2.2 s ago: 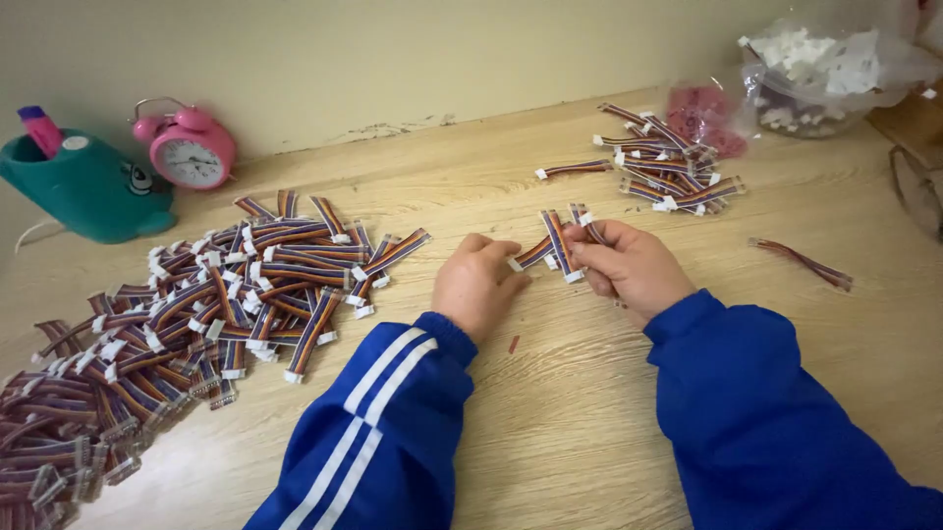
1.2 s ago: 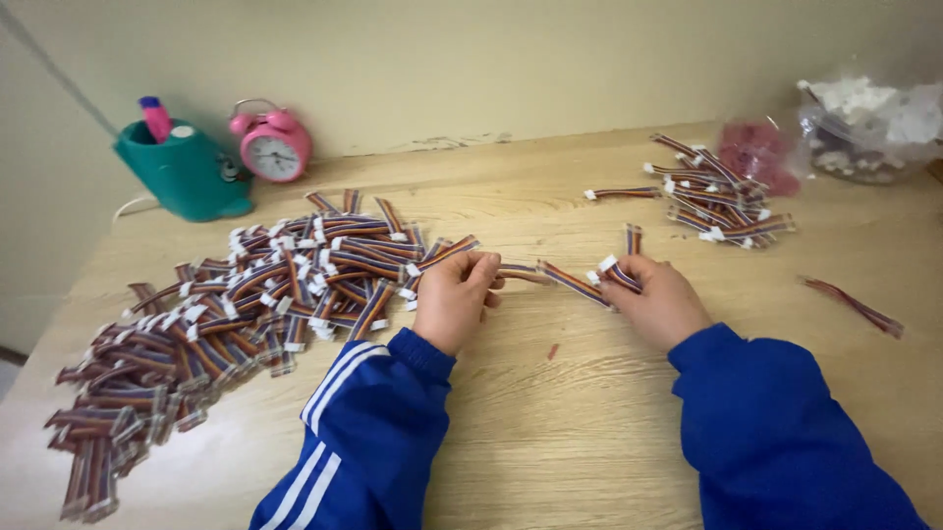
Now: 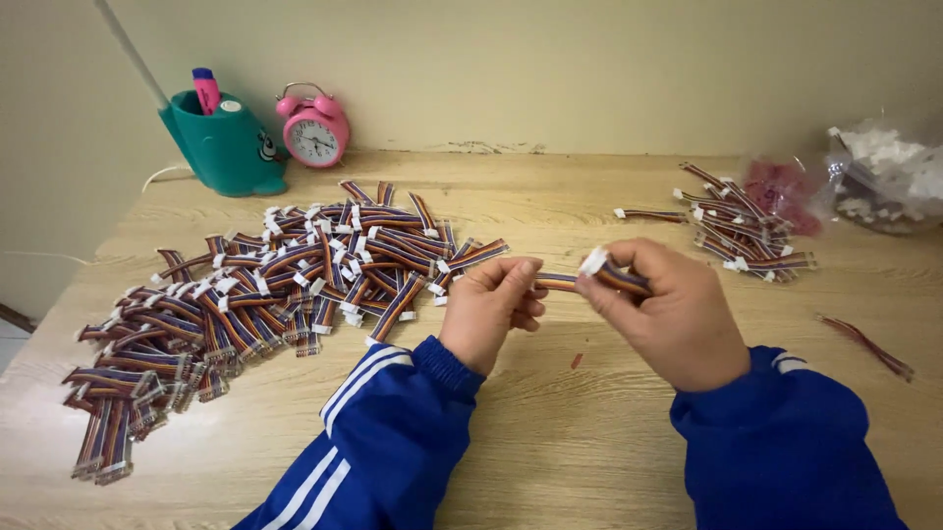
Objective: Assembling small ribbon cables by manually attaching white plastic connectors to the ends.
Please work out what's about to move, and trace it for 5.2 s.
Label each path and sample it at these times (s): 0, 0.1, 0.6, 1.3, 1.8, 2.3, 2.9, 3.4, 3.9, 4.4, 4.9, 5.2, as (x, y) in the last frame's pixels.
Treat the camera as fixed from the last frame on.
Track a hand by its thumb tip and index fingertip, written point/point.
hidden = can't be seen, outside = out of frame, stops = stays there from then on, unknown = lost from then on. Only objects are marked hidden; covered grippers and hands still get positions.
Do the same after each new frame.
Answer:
striped ribbon cable with white connector: (560, 281) (562, 285) (565, 292) (569, 301) (577, 305) stops
striped ribbon cable with white connector: (622, 280) (616, 291) (607, 307) (607, 293) (612, 313) stops
left hand: (532, 265)/(538, 267) (541, 269)/(549, 269) (571, 303)/(567, 300) (556, 290)/(554, 290) (563, 295)/(562, 295) (564, 298)/(564, 297) (553, 290)/(556, 288) (560, 300)/(561, 289) (555, 301)/(555, 289) (552, 300)/(552, 288) stops
right hand: (587, 285)/(595, 258) (582, 298)/(596, 251) (578, 313)/(579, 273) (594, 296)/(590, 282) (567, 315)/(559, 280) (570, 309)/(565, 283) (576, 312)/(573, 290) (573, 316)/(569, 296) stops

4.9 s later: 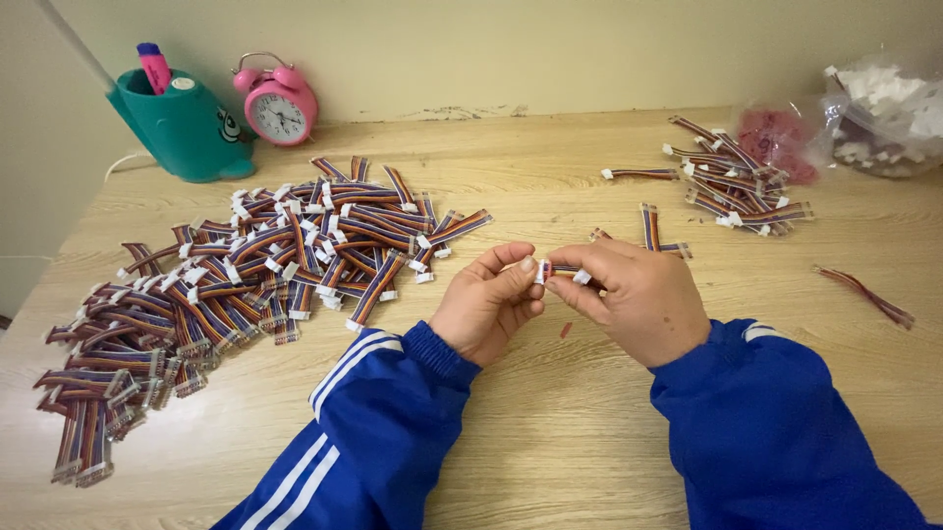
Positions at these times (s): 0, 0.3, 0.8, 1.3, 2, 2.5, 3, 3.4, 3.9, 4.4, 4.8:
right hand: (549, 276)/(543, 257) (552, 277)/(546, 260) (549, 274)/(539, 256) (550, 272)/(540, 262) (550, 273)/(539, 259) (551, 269)/(542, 255) (552, 271)/(538, 257) (552, 277)/(539, 259) (566, 286)/(573, 241) (550, 292)/(543, 279) (562, 280)/(567, 280)

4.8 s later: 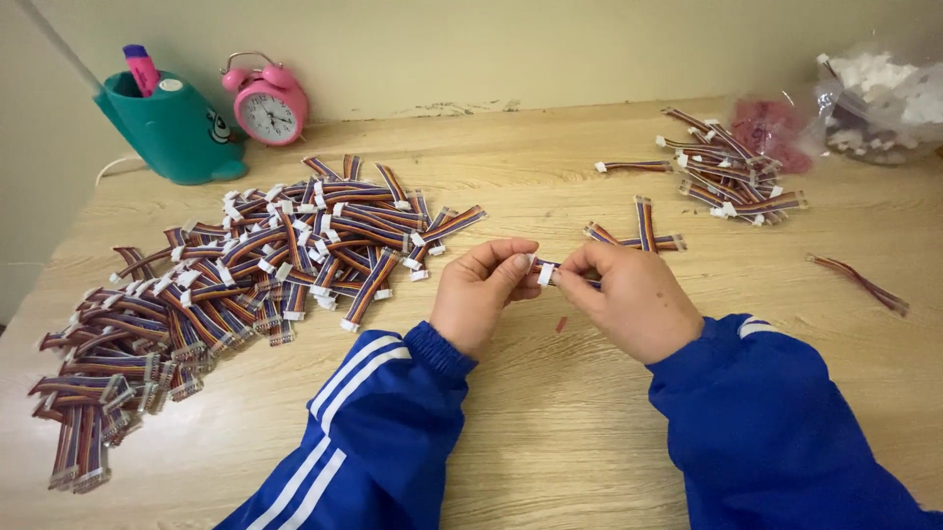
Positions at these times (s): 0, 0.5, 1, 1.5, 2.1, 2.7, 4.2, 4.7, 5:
striped ribbon cable with white connector: (542, 265) hidden hidden hidden (547, 267) hidden (557, 279) (569, 287) (575, 294)
striped ribbon cable with white connector: (581, 280) (582, 281) (589, 285) (594, 285) (598, 281) (594, 290) (599, 291) (614, 278) (614, 276)
left hand: (524, 259)/(529, 245) (528, 261)/(534, 250) (536, 264)/(543, 252) (542, 265)/(546, 252) (530, 258)/(536, 246) (541, 268)/(547, 259) (540, 267)/(551, 260) (555, 277)/(561, 266) (559, 282)/(564, 270)
right hand: (557, 276)/(563, 276) (555, 275)/(561, 278) (563, 281)/(564, 285) (570, 280)/(566, 282) (579, 278)/(577, 278) (569, 283)/(570, 289) (562, 294)/(549, 258) (581, 282)/(576, 277) (575, 283)/(581, 288)

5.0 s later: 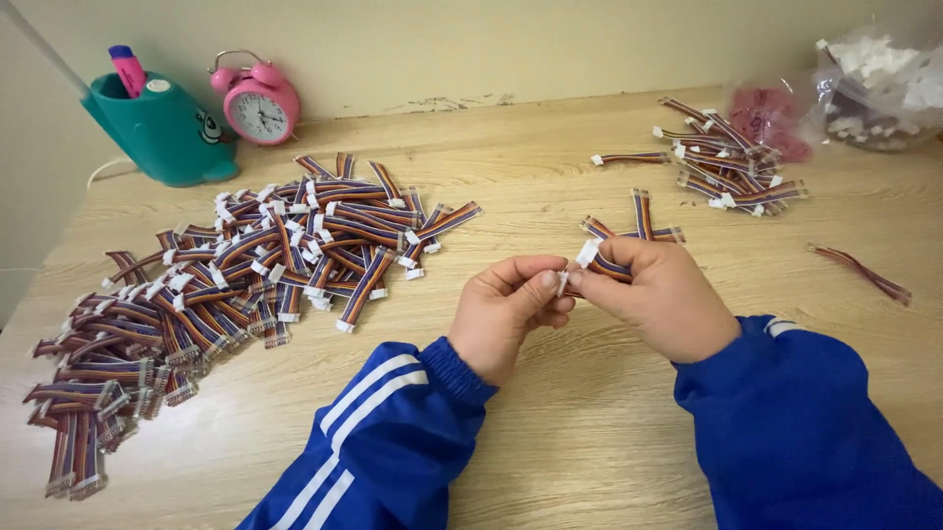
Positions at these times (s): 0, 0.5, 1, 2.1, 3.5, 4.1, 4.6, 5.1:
striped ribbon cable with white connector: (572, 287) (575, 289) (572, 286) (565, 281) (561, 278) (556, 276) (553, 275) (584, 296)
striped ribbon cable with white connector: (610, 268) (610, 266) (609, 267) (606, 268) (602, 264) (584, 279) (591, 270) (609, 244)
left hand: (556, 275)/(561, 263) (555, 275)/(563, 264) (553, 271)/(559, 263) (551, 269)/(555, 262) (546, 268)/(551, 258) (539, 264)/(540, 258) stops
right hand: (571, 276)/(577, 281) (568, 276)/(576, 279) (568, 271)/(577, 277) (563, 275)/(573, 272) (555, 265)/(565, 268) (543, 291)/(552, 256) (556, 281)/(570, 274) (578, 247)/(587, 262)

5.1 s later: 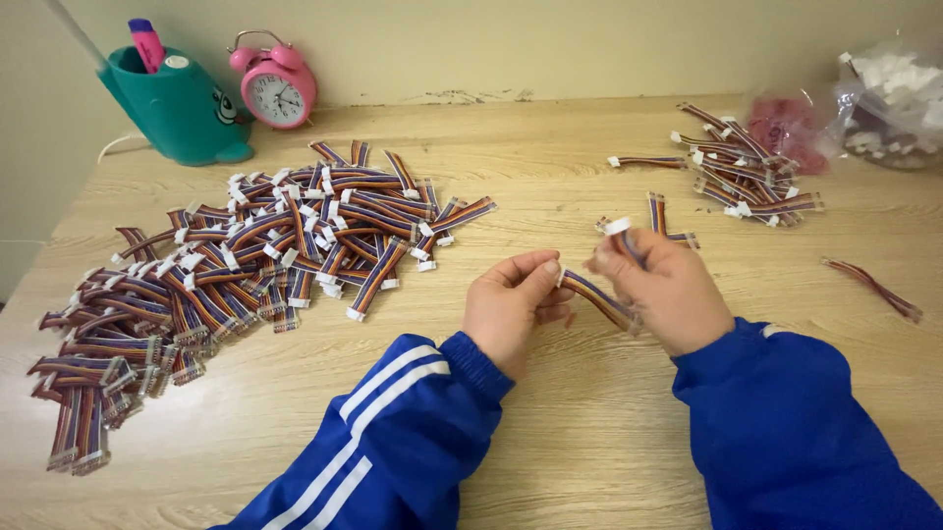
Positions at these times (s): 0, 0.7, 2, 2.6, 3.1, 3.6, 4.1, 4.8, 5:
striped ribbon cable with white connector: (598, 299) (572, 269) (585, 277) (592, 281) stops
striped ribbon cable with white connector: (629, 247) (602, 292) (617, 299) (627, 301) stops
right hand: (597, 249)/(606, 264) (571, 285)/(568, 273) (570, 286)/(575, 265) stops

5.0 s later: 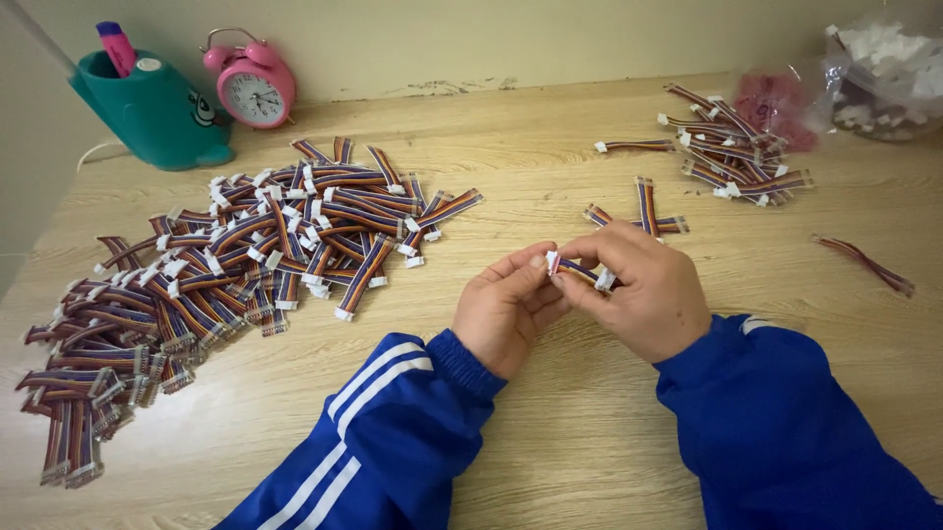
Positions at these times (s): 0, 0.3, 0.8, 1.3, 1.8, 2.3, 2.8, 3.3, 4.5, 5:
striped ribbon cable with white connector: (578, 271) (578, 270) (580, 266) (575, 264) (556, 235) (533, 222) (536, 224) (557, 234) hidden (568, 255)
striped ribbon cable with white connector: (614, 284) (610, 285) (617, 281) (612, 276) (647, 253) (584, 270) (588, 250) (617, 275) (601, 272) (603, 271)
left hand: (543, 259)/(553, 247) (547, 258)/(555, 245) (548, 261)/(553, 248) (547, 261)/(548, 248) (509, 237)/(510, 222) (489, 231)/(487, 217) (492, 231)/(491, 220) (523, 246)/(522, 226) (553, 247)/(557, 251) (553, 248)/(557, 253)
right hand: (554, 272)/(558, 249) (554, 270)/(563, 250) (558, 265)/(556, 249) (553, 275)/(558, 234) (600, 243)/(600, 227) (557, 263)/(549, 247) (555, 263)/(564, 253) (568, 249)/(580, 239) (555, 262)/(535, 241) (552, 265)/(540, 238)

